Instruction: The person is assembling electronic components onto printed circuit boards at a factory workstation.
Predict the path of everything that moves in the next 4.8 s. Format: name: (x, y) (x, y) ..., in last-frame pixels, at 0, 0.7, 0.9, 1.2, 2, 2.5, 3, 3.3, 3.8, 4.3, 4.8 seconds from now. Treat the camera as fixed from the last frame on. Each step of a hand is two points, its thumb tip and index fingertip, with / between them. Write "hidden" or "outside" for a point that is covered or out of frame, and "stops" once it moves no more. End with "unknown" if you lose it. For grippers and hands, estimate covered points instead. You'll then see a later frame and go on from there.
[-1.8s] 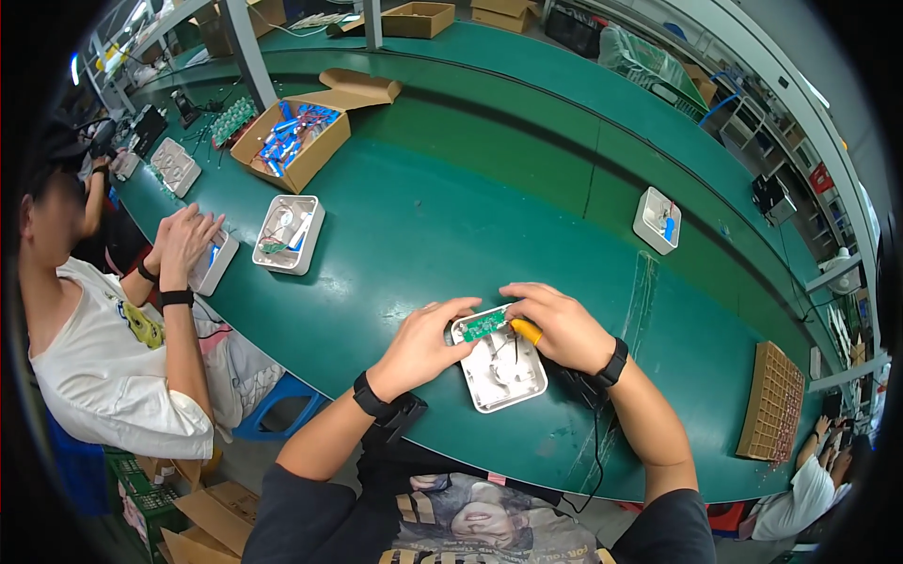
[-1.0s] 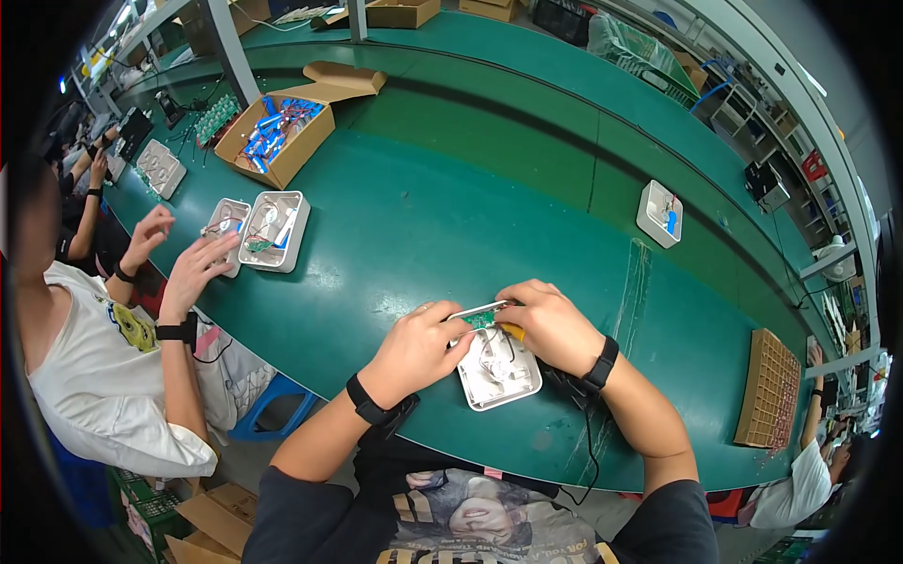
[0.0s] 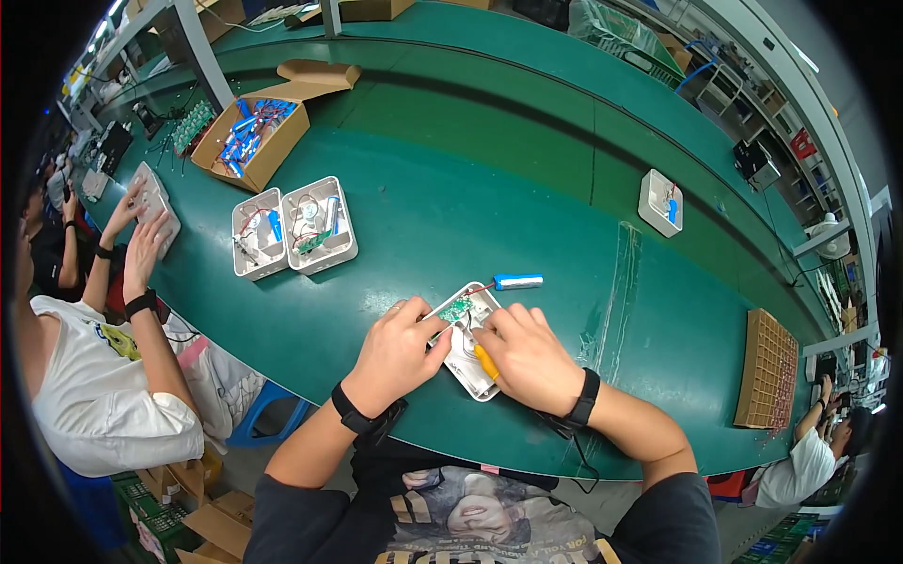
white plastic housing: (471, 343) (472, 350) (463, 345) (461, 341) (549, 234) (635, 201) stops
white plastic housing: (319, 224) (319, 224) (319, 224) (319, 224) (350, 236) (444, 330) (438, 331) (439, 337) (463, 346) (474, 339) (472, 342)
green circuit board: (456, 309) (454, 310) (453, 311) (455, 310) (544, 205) hidden hidden hidden hidden hidden hidden
green circuit board: (313, 243) (313, 243) (313, 243) (313, 243) (343, 258) (413, 312) (422, 313) (423, 320) (438, 318) (457, 313) (466, 304)
blue cylindrical battery: (518, 281) (513, 293) (503, 305) (492, 330) (570, 241) (650, 211) stops
blue cylindrical battery: (333, 217) (333, 217) (333, 217) (333, 217) (365, 231) (439, 350) (432, 358) (437, 367) (503, 285) (525, 276) (525, 276)
left hand: (447, 333)/(442, 330) (446, 332)/(440, 329) (445, 334)/(438, 333) (448, 332)/(441, 329) (371, 296)/(358, 275) (414, 330)/(399, 324) (417, 323)/(405, 327) (418, 328)/(409, 331) (428, 327)/(423, 324) (441, 317)/(441, 309) (435, 338)/(436, 298)
right hand: (491, 356)/(476, 335) (513, 301)/(502, 281) (511, 317)/(502, 299) (505, 325)/(493, 309) (569, 281)/(577, 270) (523, 295)/(510, 274) (438, 379)/(442, 356) (438, 374)/(450, 352) (493, 306)/(491, 292) (490, 325)/(478, 309) (502, 319)/(498, 306)

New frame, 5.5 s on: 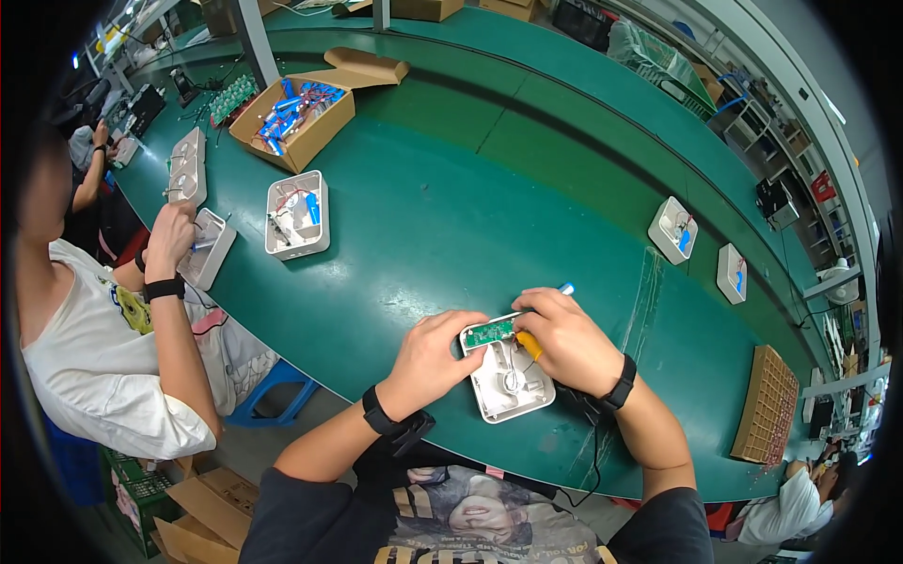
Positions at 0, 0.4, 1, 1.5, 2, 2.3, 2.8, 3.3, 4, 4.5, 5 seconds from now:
white plastic housing: (508, 369) (510, 370) (507, 373) (498, 351) (488, 335) (482, 340) (494, 339) (485, 346) (453, 358) (475, 352) (479, 353)
green circuit board: (488, 334) (490, 331) (492, 333) (472, 318) (468, 294) (468, 300) (475, 302) (467, 311) (437, 321) (460, 316) (459, 317)
blue cylindrical battery: (563, 290) (563, 290) (563, 290) (539, 294) (489, 266) (489, 266) (489, 266) (489, 266) (516, 301) (502, 335) (496, 333)
left hand: (482, 350)/(484, 322) (482, 350)/(482, 343) (481, 349)/(480, 343) (468, 334)/(467, 326) (453, 316)/(452, 307) (450, 321)/(450, 314) (463, 323)/(464, 316) (456, 328)/(456, 319) (426, 339)/(423, 334) (447, 338)/(443, 335) (448, 337)/(443, 333)
right hand: (525, 339)/(520, 328) (519, 336)/(514, 328) (526, 337)/(520, 333) (554, 312)/(548, 297) (515, 362)/(503, 350) (515, 375)/(499, 361) (507, 349)/(510, 321) (515, 355)/(504, 329) (514, 321)/(504, 292) (496, 349)/(500, 324) (507, 349)/(496, 322)

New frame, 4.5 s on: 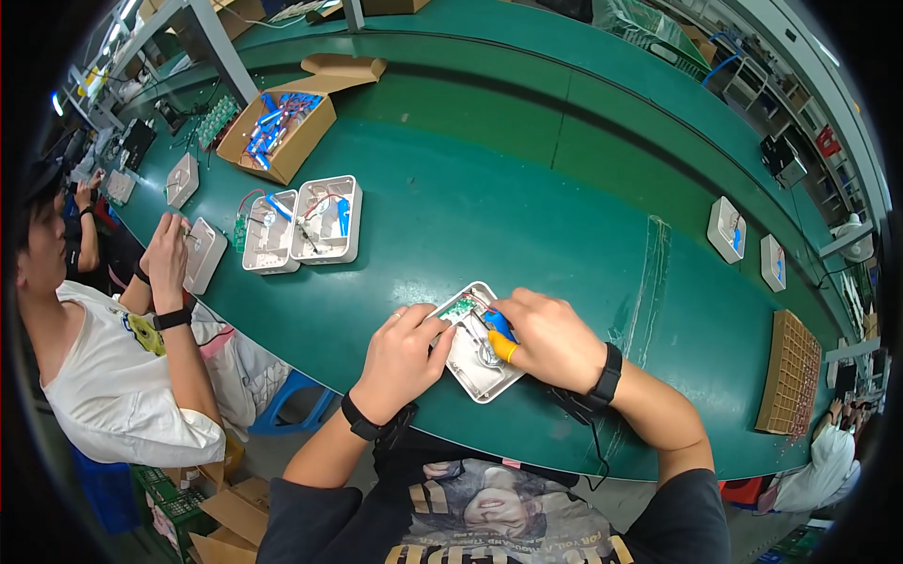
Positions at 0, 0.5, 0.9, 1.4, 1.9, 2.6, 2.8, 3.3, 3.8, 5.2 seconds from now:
white plastic housing: (477, 343) (477, 343) (478, 347) (479, 348) (481, 348) (479, 349) (471, 352) (502, 346) (587, 192) (675, 183)
white plastic housing: (326, 220) (326, 220) (326, 220) (326, 220) (326, 220) (326, 220) (326, 220) (326, 220) (319, 221) (463, 293)
green circuit board: (459, 307) (457, 309) (461, 311) (462, 310) (462, 314) (460, 316) (458, 317) (447, 303) (596, 176) hidden
blue cylindrical battery: (499, 324) (492, 323) (496, 341) (497, 343) (497, 343) (497, 343) (497, 343) (504, 335) (618, 201) (687, 188)
left hand: (448, 331)/(443, 329) (448, 330)/(443, 326) (451, 332)/(446, 327) (449, 332)/(443, 326) (449, 333)/(443, 330) (448, 334)/(444, 329) (441, 335)/(438, 330) (422, 323)/(423, 308) (328, 264)/(319, 241) (430, 352)/(435, 346)
right hand: (497, 338)/(500, 312) (509, 337)/(496, 311) (510, 320)/(495, 303) (497, 311)/(496, 303) (495, 312)/(498, 305) (496, 327)/(497, 316) (497, 346)/(497, 322) (494, 390)/(499, 379) (582, 231)/(585, 224) (461, 334)/(461, 322)

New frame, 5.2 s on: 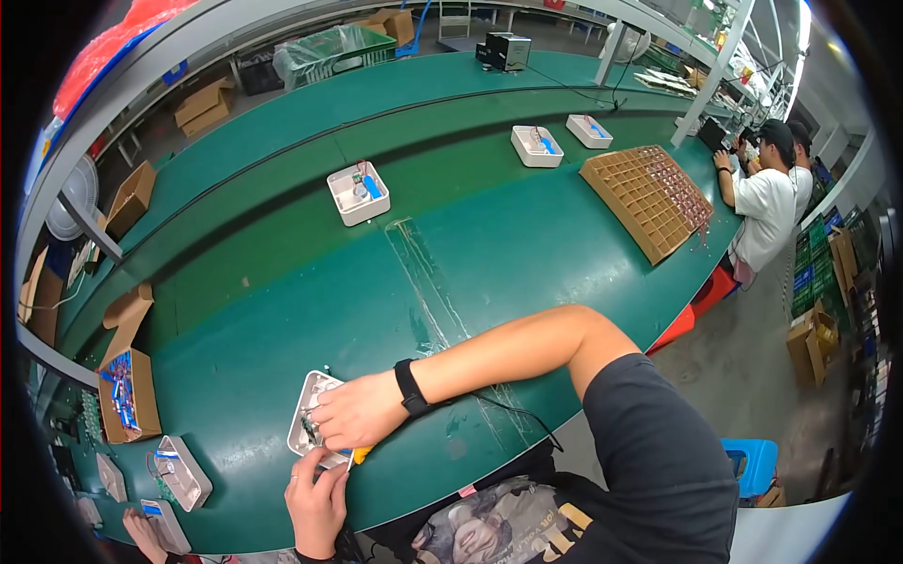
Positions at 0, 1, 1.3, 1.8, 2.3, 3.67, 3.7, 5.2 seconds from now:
white plastic housing: (320, 419) (329, 422) (328, 420) (328, 420) (328, 420) (342, 417) (340, 417) (352, 420)
green circuit board: (310, 427) (320, 393) (320, 393) (320, 393) (320, 393) (320, 393) (320, 393) (294, 370)
blue cylindrical battery: hidden (348, 336) (345, 328) (334, 330) (320, 336) (399, 306) (399, 306) hidden
left hand: (343, 476)/(340, 470) (336, 478)/(337, 469) (578, 469)/(590, 428) (644, 536)/(681, 523) (618, 497)/(661, 468) (337, 441)/(319, 430) (336, 439)/(318, 428) (363, 443)/(313, 407)
right hand: (348, 446)/(341, 437) (356, 347)/(346, 334) (349, 345)/(340, 325) (340, 345)/(330, 327) (328, 345)/(318, 332) (403, 307)/(397, 296) (405, 311)/(398, 299) (349, 360)/(333, 351)

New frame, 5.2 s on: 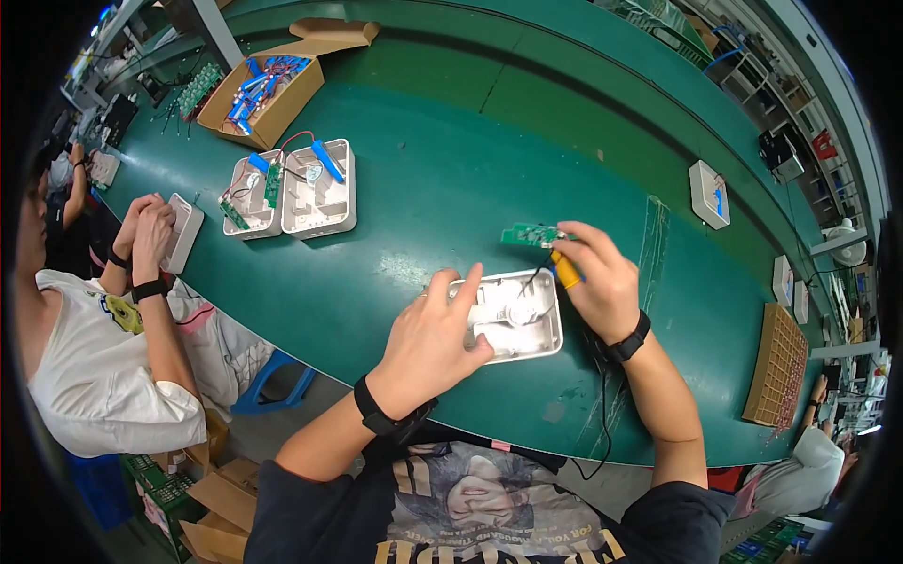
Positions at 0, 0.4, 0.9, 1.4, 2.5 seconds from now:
white plastic housing: (505, 317) (498, 340) (498, 341) (497, 342) (485, 317)
green circuit board: (531, 235) (497, 289) (482, 296) (477, 294) (463, 278)
blue cylindrical battery: hidden hidden (582, 284) (582, 284) (523, 318)
left hand: (480, 340)/(475, 270) (469, 315)/(467, 259) (472, 318)/(471, 303) (469, 316)/(470, 309) (451, 304)/(446, 302)
right hand: (552, 269)/(554, 250) (533, 294)/(526, 284) (512, 306)/(507, 297) (511, 311)/(500, 299) (523, 328)/(519, 302)

